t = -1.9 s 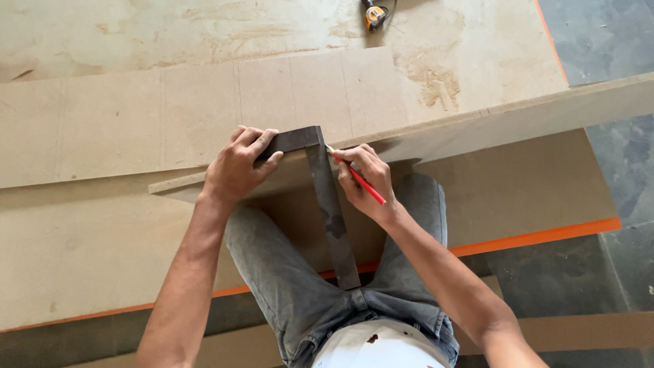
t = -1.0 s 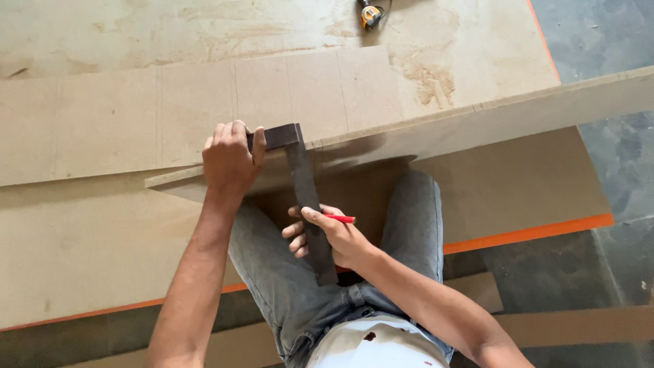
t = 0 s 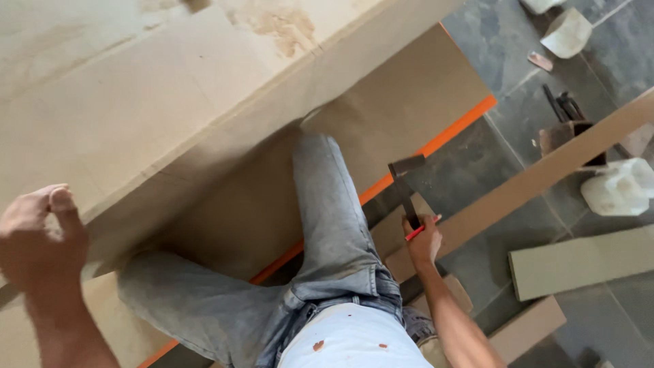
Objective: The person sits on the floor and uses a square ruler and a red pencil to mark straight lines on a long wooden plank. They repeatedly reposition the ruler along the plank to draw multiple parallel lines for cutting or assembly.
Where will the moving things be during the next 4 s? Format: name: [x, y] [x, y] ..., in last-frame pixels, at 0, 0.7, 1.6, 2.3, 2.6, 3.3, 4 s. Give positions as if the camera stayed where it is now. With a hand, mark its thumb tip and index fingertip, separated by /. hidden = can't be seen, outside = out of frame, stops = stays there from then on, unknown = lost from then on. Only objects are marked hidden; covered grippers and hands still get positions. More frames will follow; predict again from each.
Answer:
dark metal try square: [405, 194] [400, 225] [353, 251] [353, 251] [353, 251] [353, 251] hidden
red pencil: [422, 228] [415, 220] [250, 99] [71, 192] [84, 181] [308, 101] [160, 185]
long wooden plank with pencil lines: [296, 97] [270, 110] [194, 153] [158, 182] [182, 179] [199, 200] [180, 231]
left hand: [55, 202]/[60, 199] [128, 219]/[96, 219] [57, 240]/[16, 258] outside [3, 249]/[7, 247] [86, 267]/[45, 276] [56, 329]/[14, 340]
right hand: [405, 219]/[418, 218] [413, 213]/[415, 207] [219, 125]/[237, 102] [32, 207]/[54, 189] [58, 194]/[43, 172] [284, 133]/[305, 109] [133, 218]/[168, 187]

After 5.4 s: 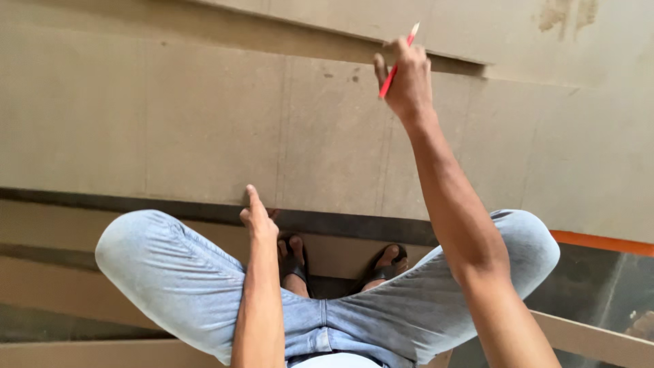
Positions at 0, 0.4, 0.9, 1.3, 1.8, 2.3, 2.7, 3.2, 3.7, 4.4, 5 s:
red pencil: [399, 62] [374, 109] [369, 110] [364, 104] [366, 108] [369, 90] [366, 88] [345, 114] [380, 146] [435, 110] [403, 82]
long wooden plank with pencil lines: [317, 133] [306, 131] [312, 133] [313, 134] [313, 133] [313, 144] [312, 146] [314, 129] [343, 109] [361, 115] [335, 86]
left hand: [249, 188]/[258, 199] [244, 183]/[253, 191] [245, 184]/[252, 191] [248, 186]/[258, 193] [249, 184]/[258, 195] [246, 198]/[253, 206] [250, 198]/[255, 206] [254, 185]/[269, 187] [227, 119]/[247, 152] [294, 94]/[253, 59] [210, 47]/[174, 22]
right hand: [379, 58]/[389, 47] [358, 114]/[365, 99] [356, 118]/[361, 101] [352, 113]/[359, 93] [355, 118]/[359, 96] [353, 93]/[363, 75] [352, 97]/[362, 78] [324, 127]/[341, 108] [365, 141]/[366, 126] [386, 119]/[430, 104] [352, 73]/[386, 53]

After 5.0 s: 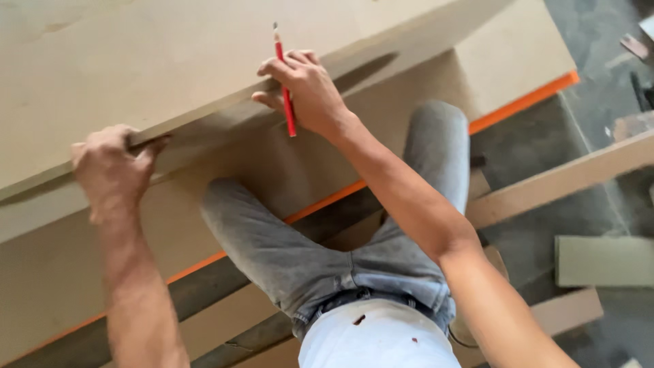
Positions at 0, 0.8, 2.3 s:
dark metal try square: [477, 162] [447, 188] outside
red pencil: [285, 82] [457, 207] outside
long wooden plank with pencil lines: [255, 114] [335, 80] [239, 54]
left hand: [167, 145]/[136, 144] [350, 64]/[322, 59] [321, 2]/[316, 21]
right hand: [254, 96]/[264, 73] [442, 209]/[455, 207] outside

